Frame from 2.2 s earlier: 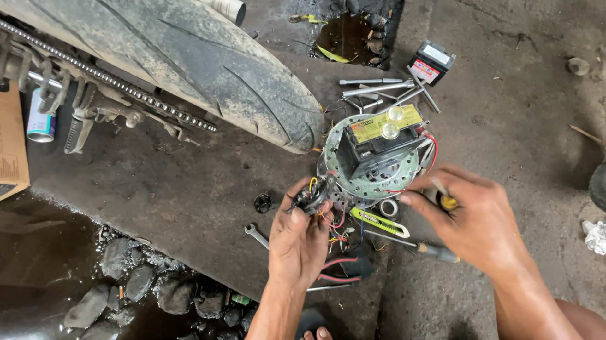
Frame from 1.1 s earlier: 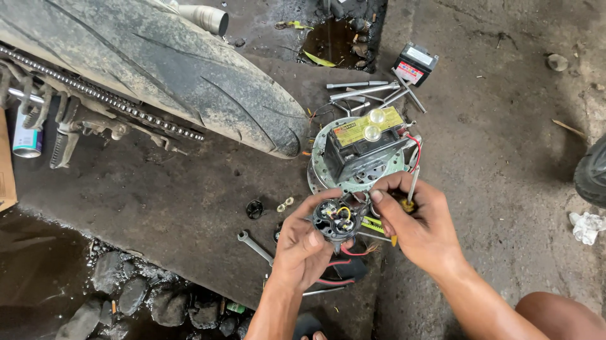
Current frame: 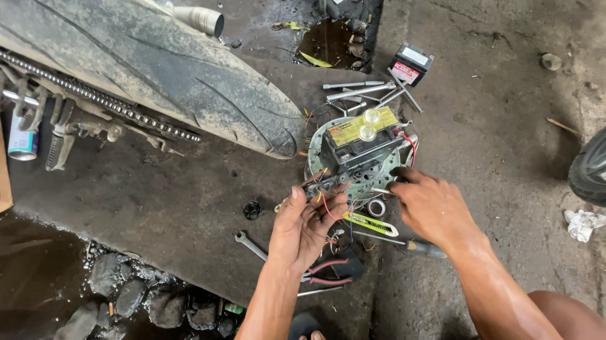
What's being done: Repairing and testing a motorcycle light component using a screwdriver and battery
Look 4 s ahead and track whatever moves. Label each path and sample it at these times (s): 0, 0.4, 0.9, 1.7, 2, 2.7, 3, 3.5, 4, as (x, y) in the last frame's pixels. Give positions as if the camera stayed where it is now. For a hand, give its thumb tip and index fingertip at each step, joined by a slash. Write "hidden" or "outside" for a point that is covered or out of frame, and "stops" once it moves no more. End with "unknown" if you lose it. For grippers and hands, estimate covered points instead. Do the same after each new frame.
yellow and black screwdriver: (393, 193) (421, 203) (405, 212) (403, 210) (402, 210) (408, 212) (406, 204) (402, 205) (400, 205)
red battery wire: (413, 154) (404, 160) (411, 160) (412, 159) (411, 158) (394, 160) (389, 159) (386, 163) (383, 163)
left hand: (298, 189)/(326, 174) (297, 182)/(327, 180) (297, 183)/(330, 179) (298, 183)/(330, 183) (296, 182)/(328, 180) (298, 182)/(328, 180) (298, 184)/(327, 180) (301, 185)/(327, 189) (299, 186)/(325, 182)
right hand: (406, 201)/(393, 197) (384, 215)/(380, 204) (366, 205)/(367, 199) (366, 204)/(367, 200) (364, 203)/(365, 198) (366, 208)/(362, 202) (369, 206)/(363, 180) (363, 207)/(358, 200) (361, 207)/(356, 200)

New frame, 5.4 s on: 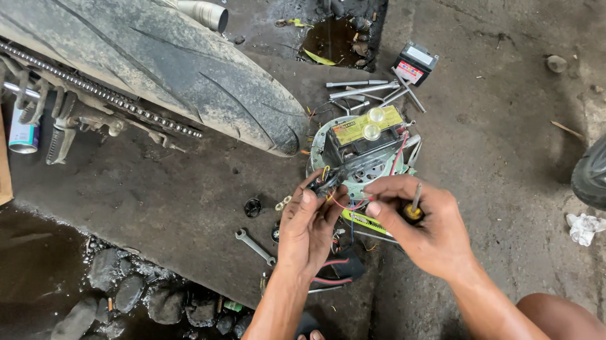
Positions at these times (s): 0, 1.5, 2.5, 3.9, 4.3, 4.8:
black LED light with red and yellow wires: (326, 182) (335, 190) (340, 190) (330, 235) (325, 237) (317, 235)
yellow and black screwdriver: (413, 212) (397, 217) (394, 216) (360, 244) (358, 249) (350, 251)
red battery wire: (395, 162) (390, 166) (377, 165) (400, 169) stops
left hand: (310, 194)/(323, 173) (325, 203)/(328, 179) (329, 210)/(341, 180) (334, 263)/(330, 208) (337, 271)/(328, 212) (328, 268)/(312, 206)
right hand: (373, 207)/(367, 191) (356, 215)/(363, 216) (364, 213)/(370, 220) (368, 250)/(359, 245) (354, 254)/(349, 245) (345, 251)/(344, 243)

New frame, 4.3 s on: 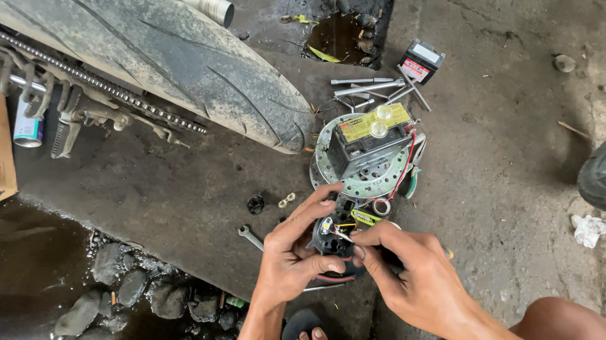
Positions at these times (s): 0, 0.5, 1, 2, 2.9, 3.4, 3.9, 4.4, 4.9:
black LED light with red and yellow wires: (332, 234) (324, 232) (320, 233) (329, 237) (326, 233) (333, 232) (334, 232) (336, 233) (310, 232)
yellow and black screwdriver: (365, 246) (356, 248) (357, 245) (362, 249) (366, 246) (384, 256) (406, 237) (381, 244) (417, 241)
left hand: (344, 268)/(335, 209) (334, 265)/(319, 203) (331, 267)/(315, 205) (337, 272)/(323, 217) (344, 265)/(313, 218) (346, 266)/(317, 213) (342, 266)/(328, 203) (336, 261)/(345, 203) (295, 256)/(315, 196)
right hand: (360, 251)/(355, 242) (352, 249)/(350, 241) (360, 254)/(350, 248) (362, 258)/(352, 252) (361, 250)/(353, 238) (370, 234)/(375, 226) (369, 233)/(366, 230) (351, 246)/(359, 247) (372, 248)/(398, 249)

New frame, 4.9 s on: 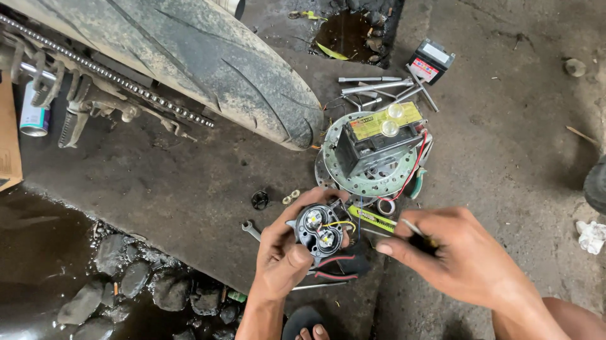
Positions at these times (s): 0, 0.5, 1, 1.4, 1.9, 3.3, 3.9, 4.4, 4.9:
black LED light with red and yellow wires: (319, 229) (340, 241) (340, 234) (345, 242) (335, 223) (328, 217) (316, 217) (331, 244) (342, 257)
yellow and black screwdriver: (426, 242) (392, 266) (395, 252) (373, 249) (369, 212) (360, 234) (365, 219) (397, 251) (396, 241)
left hand: (304, 252)/(324, 193) (340, 279)/(348, 211) (335, 270)/(339, 206) (344, 278)/(353, 213) (330, 248)/(329, 199) (326, 239)/(327, 192) (305, 244)/(291, 170) (346, 273)/(338, 223) (346, 290)/(351, 234)
right hand: (380, 247)/(406, 249) (356, 254)/(355, 247) (369, 252)/(381, 262) (364, 251)/(387, 269) (369, 212)/(379, 239) (358, 246)/(357, 239) (361, 228)/(355, 213) (360, 245)/(356, 236) (364, 249)/(376, 260)

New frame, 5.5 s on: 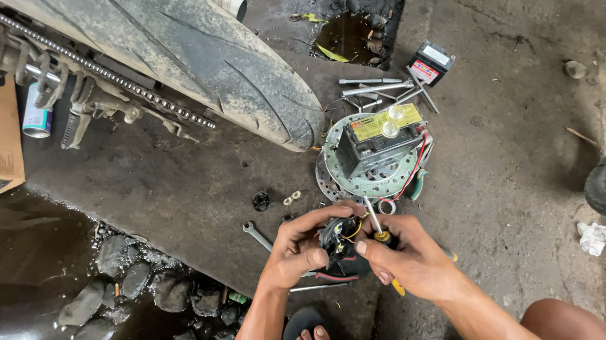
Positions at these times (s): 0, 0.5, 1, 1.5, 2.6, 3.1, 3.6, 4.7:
black LED light with red and yellow wires: (337, 237) (327, 231) (318, 226) (313, 232) (259, 211) stops
black twin LED light housing: (287, 224) (287, 224) (287, 224) (287, 224) (287, 224) (284, 222) (279, 203) hidden
yellow and black screwdriver: (383, 238) (380, 238) (384, 237) (383, 251) (362, 244) (359, 237) (354, 235) (366, 240)
left hand: (323, 256)/(349, 215) (310, 237)/(342, 206) (295, 228)/(329, 201) (290, 242)/(323, 206) (297, 237)/(285, 215) (295, 236)/(284, 215) (292, 223)/(275, 196) (436, 146)/(398, 91)
right hand: (357, 244)/(367, 253) (355, 246)/(364, 251) (372, 249)/(378, 250) (377, 270)/(379, 267) (361, 258)/(350, 239) (361, 259)/(349, 240) (354, 242)/(357, 242) (406, 149)/(395, 157)

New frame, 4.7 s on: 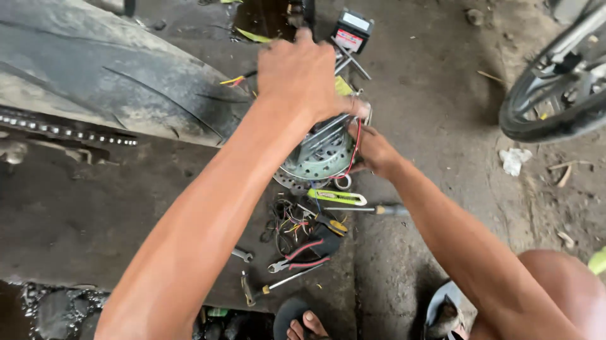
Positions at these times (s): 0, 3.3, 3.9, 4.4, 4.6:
black twin LED light housing: hidden hidden (261, 163) (306, 124) (355, 91)
black battery with yellow label: (333, 106) (312, 130) (320, 128) (320, 128) hidden
drilled metal brake discs: (317, 154) (480, 252) stops
left hand: (369, 115)/(321, 65) (306, 132)/(274, 114) (298, 136)/(257, 122) (307, 136)/(266, 95) (373, 136)/(314, 60)
right hand: (344, 122)/(336, 131) (550, 121)/(565, 126) (303, 80)/(298, 76) (332, 81)/(348, 88) (363, 73)/(333, 71)

